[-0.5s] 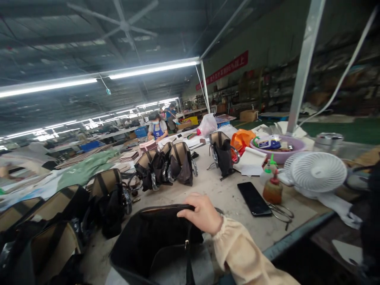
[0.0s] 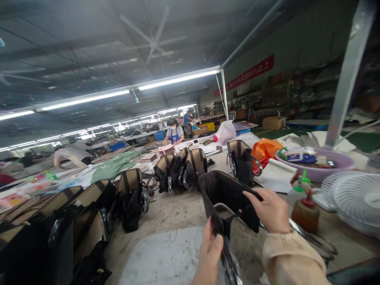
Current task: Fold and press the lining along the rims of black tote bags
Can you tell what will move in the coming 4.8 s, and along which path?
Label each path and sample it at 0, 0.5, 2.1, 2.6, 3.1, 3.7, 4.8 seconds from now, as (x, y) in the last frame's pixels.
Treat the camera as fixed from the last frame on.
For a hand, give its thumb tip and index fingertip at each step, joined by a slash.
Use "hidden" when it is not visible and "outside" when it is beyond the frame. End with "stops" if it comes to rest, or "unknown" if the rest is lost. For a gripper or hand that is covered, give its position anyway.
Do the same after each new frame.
black tote bag with wrapped handles: (229, 204) (231, 200) stops
black tote bag with tan interior and black lining: (197, 166) (197, 166) (205, 155) (148, 139) outside hidden outside
right hand: (247, 192)/(248, 192) (244, 191)/(252, 187) (250, 186)/(251, 179) unknown

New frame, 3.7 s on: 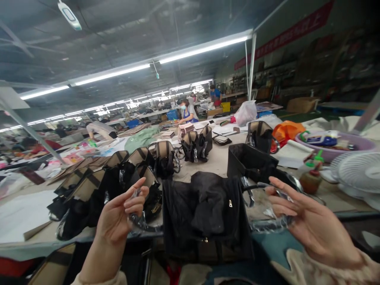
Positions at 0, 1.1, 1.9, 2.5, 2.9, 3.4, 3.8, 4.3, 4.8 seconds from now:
black tote bag with tan interior and black lining: (205, 218) (190, 196) (191, 191) (192, 199) (188, 204) (185, 205) (183, 203) stops
left hand: (136, 192)/(144, 178) (181, 206)/(174, 192) (185, 191)/(187, 183) (194, 194)/(197, 185) (193, 194)/(197, 186) (193, 195)/(191, 185) (189, 192)/(191, 187) stops

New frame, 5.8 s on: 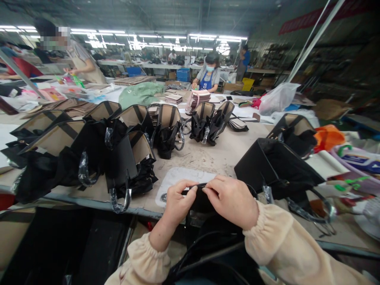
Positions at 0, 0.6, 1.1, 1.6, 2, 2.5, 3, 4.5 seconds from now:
left hand: (196, 189)/(199, 188) (200, 189)/(199, 184) (198, 186)/(201, 181) (195, 189)/(198, 183) (195, 189)/(200, 185) (194, 193)/(203, 188) (197, 191)/(203, 189) (198, 189)/(194, 173)
right hand: (206, 187)/(208, 192) (207, 185)/(209, 190) (204, 192)/(197, 184) (204, 189)/(202, 191) (204, 194)/(208, 195) (207, 196)/(211, 198) (208, 196)/(211, 197) (203, 188)/(198, 185)

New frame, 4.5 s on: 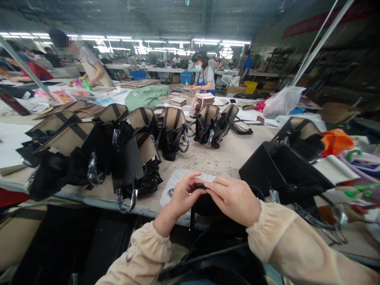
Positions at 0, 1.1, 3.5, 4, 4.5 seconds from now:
black tote bag with tan interior and black lining: (220, 231) (219, 232) hidden (226, 219) (231, 229)
metal scissors: (335, 237) (335, 237) (317, 224) (341, 246) (280, 210)
right hand: (210, 190)/(204, 187) (212, 185)/(211, 189) (319, 233)/(325, 235) (341, 246)/(328, 245) (285, 221)/(277, 195)

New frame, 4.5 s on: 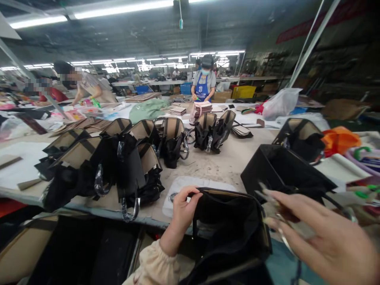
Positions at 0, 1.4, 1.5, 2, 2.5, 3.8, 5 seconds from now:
black tote bag with tan interior and black lining: (229, 234) (217, 240) (218, 241) (219, 241) (218, 240) (218, 242) (220, 245)
metal scissors: (276, 212) (215, 202) (214, 201) (211, 199) (212, 196) (211, 199) (215, 203)
left hand: (199, 194)/(198, 193) (197, 193)/(191, 191) (197, 193)/(191, 190) (197, 192)/(193, 189) (198, 192)/(195, 190) (200, 193)/(196, 191) (206, 197)/(201, 191)
right hand: (277, 222)/(269, 197) (216, 212)/(215, 196) (215, 211)/(214, 197) (211, 208)/(211, 196) (210, 203)/(214, 197) (209, 207)/(214, 199) (211, 212)/(219, 203)

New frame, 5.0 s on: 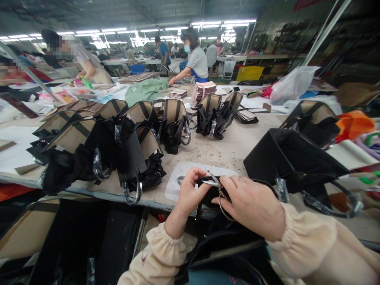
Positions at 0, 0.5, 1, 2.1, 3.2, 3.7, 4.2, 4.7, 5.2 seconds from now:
black tote bag with tan interior and black lining: (226, 228) (228, 230) (230, 226) (230, 225) stops
metal scissors: (219, 188) (223, 187) (218, 185) (219, 183) (216, 183) (218, 183) (228, 185) (219, 183) (219, 183)
right hand: (216, 197)/(225, 188) (219, 196)/(230, 188) (217, 194)/(224, 185) (219, 192)/(224, 184) (217, 193)/(223, 184) (216, 192)/(224, 184) (218, 188)/(228, 183) (214, 196)/(226, 184) (214, 197)/(226, 187)

